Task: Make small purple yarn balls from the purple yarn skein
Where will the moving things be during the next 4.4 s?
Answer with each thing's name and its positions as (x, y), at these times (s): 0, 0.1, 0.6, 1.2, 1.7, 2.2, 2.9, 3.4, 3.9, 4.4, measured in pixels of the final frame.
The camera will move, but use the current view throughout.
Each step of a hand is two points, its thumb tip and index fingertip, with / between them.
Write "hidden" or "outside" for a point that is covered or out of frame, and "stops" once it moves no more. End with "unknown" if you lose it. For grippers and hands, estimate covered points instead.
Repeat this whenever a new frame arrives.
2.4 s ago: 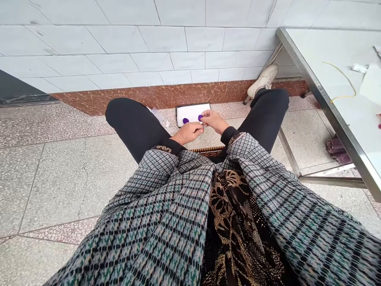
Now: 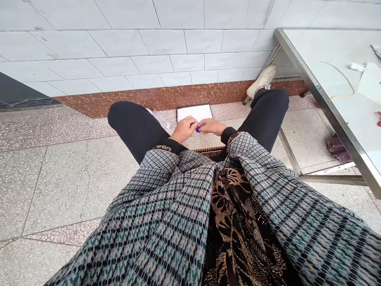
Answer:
small purple yarn ball: (198, 129) (197, 126) (199, 131) (202, 129) (199, 116) (198, 115) (196, 124) (196, 120) (196, 132) (197, 123)
left hand: (196, 124)/(196, 128) (194, 122)/(194, 126) (198, 125)/(197, 129) (200, 130)/(199, 133) (201, 134)/(200, 137) (198, 130)/(197, 133) (199, 133)/(198, 136) (198, 131)/(198, 135) (193, 126)/(193, 130) (195, 127)/(193, 131)
right hand: (198, 131)/(198, 127) (196, 128)/(197, 124) (198, 133)/(199, 129) (200, 133)/(200, 129) (198, 120)/(200, 117) (197, 118)/(199, 116) (196, 126)/(197, 122) (195, 121)/(197, 117) (195, 135)/(196, 132) (196, 124)/(196, 123)

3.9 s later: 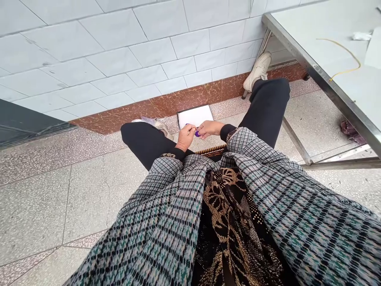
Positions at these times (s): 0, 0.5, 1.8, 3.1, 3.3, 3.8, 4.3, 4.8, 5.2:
small purple yarn ball: (197, 133) (197, 125) (205, 134) (207, 118) (208, 115) (203, 119) (203, 130) (206, 123) (203, 116)
left hand: (194, 128)/(195, 132) (196, 129)/(195, 133) (198, 128)/(199, 132) (205, 124)/(205, 128) (207, 132)/(207, 135) (202, 128)/(202, 131) (199, 125)/(198, 128) (205, 130)/(204, 133) (200, 128)/(201, 130)
right hand: (197, 137)/(197, 134) (196, 126)/(195, 125) (203, 135)/(202, 131) (207, 121)/(207, 120) (207, 116)/(209, 115) (201, 123)/(203, 120) (203, 135)/(202, 131) (204, 126)/(206, 122) (202, 119)/(204, 116)

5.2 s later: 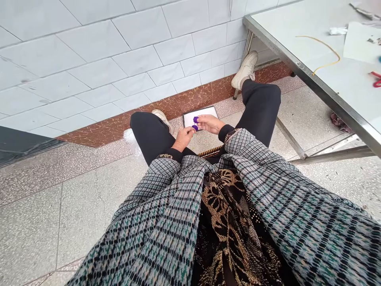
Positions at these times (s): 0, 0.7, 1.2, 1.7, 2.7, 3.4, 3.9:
small purple yarn ball: (196, 119) (194, 129) (197, 135) (200, 120) (197, 136) (197, 135) hidden
left hand: (194, 132)/(195, 134) (193, 130)/(194, 133) (194, 130)/(194, 133) (202, 140)/(201, 143) (194, 131)/(194, 133) (193, 130)/(194, 133) (200, 137)/(199, 139)
right hand: (195, 122)/(197, 120) (194, 132)/(195, 130) (198, 138)/(197, 135) (199, 123)/(200, 120) (198, 139)/(197, 136) (198, 139)/(197, 134) unknown

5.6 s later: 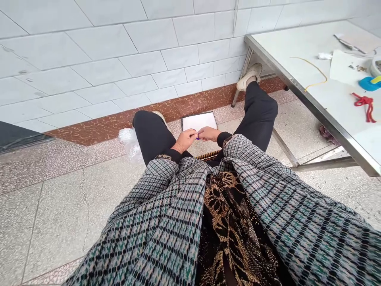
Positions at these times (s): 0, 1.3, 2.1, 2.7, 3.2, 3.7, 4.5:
small purple yarn ball: hidden (200, 122) (197, 138) (199, 134) (202, 130) (204, 126) (203, 133)
left hand: (197, 135)/(196, 139) (198, 137)/(198, 140) (193, 134)/(193, 137) (194, 133)/(195, 136) (200, 138)/(200, 141) (203, 142)/(201, 145) (200, 137)/(199, 141)

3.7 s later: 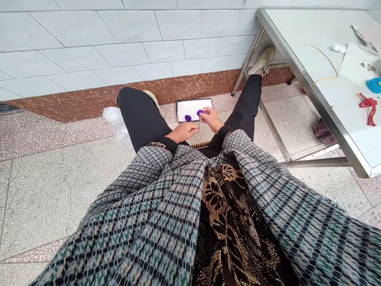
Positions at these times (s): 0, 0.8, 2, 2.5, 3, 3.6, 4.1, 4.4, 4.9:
small purple yarn ball: (200, 113) (198, 120) (200, 119) (199, 115) (194, 126) (195, 129) (196, 119) (195, 125) (198, 109)
left hand: (198, 130)/(195, 134) (195, 125)/(194, 129) (197, 131)/(195, 134) (196, 130)/(194, 134) (190, 121)/(190, 125) (194, 125)/(193, 128) (197, 130)/(194, 134) (193, 121)/(194, 122) (199, 110)/(200, 109)
right hand: (198, 114)/(202, 111) (195, 124)/(196, 120) (195, 123)/(199, 119) (196, 116)/(198, 112) (192, 129)/(193, 124) (194, 132)/(195, 126) (193, 123)/(198, 119) (194, 128)/(194, 125) (197, 110)/(198, 108)

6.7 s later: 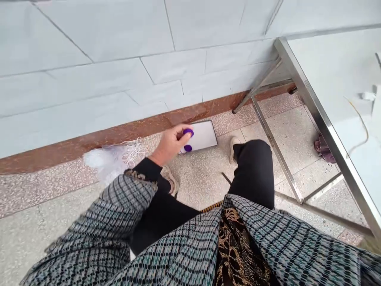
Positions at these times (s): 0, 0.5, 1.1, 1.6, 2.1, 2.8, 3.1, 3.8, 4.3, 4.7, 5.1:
small purple yarn ball: (188, 133) (195, 133) (213, 120) (220, 130) (226, 123) (239, 100) (240, 114) (242, 111) (240, 106) (240, 113) (241, 121)
left hand: (190, 137)/(192, 134) (197, 133)/(199, 132) (218, 123)/(215, 118) (225, 132)/(221, 127) (229, 122)/(225, 116) (234, 115)/(229, 117) (238, 115)/(232, 120) (242, 113)/(237, 120) (243, 125)/(238, 132) (232, 113)/(229, 119) (238, 119)/(234, 125)

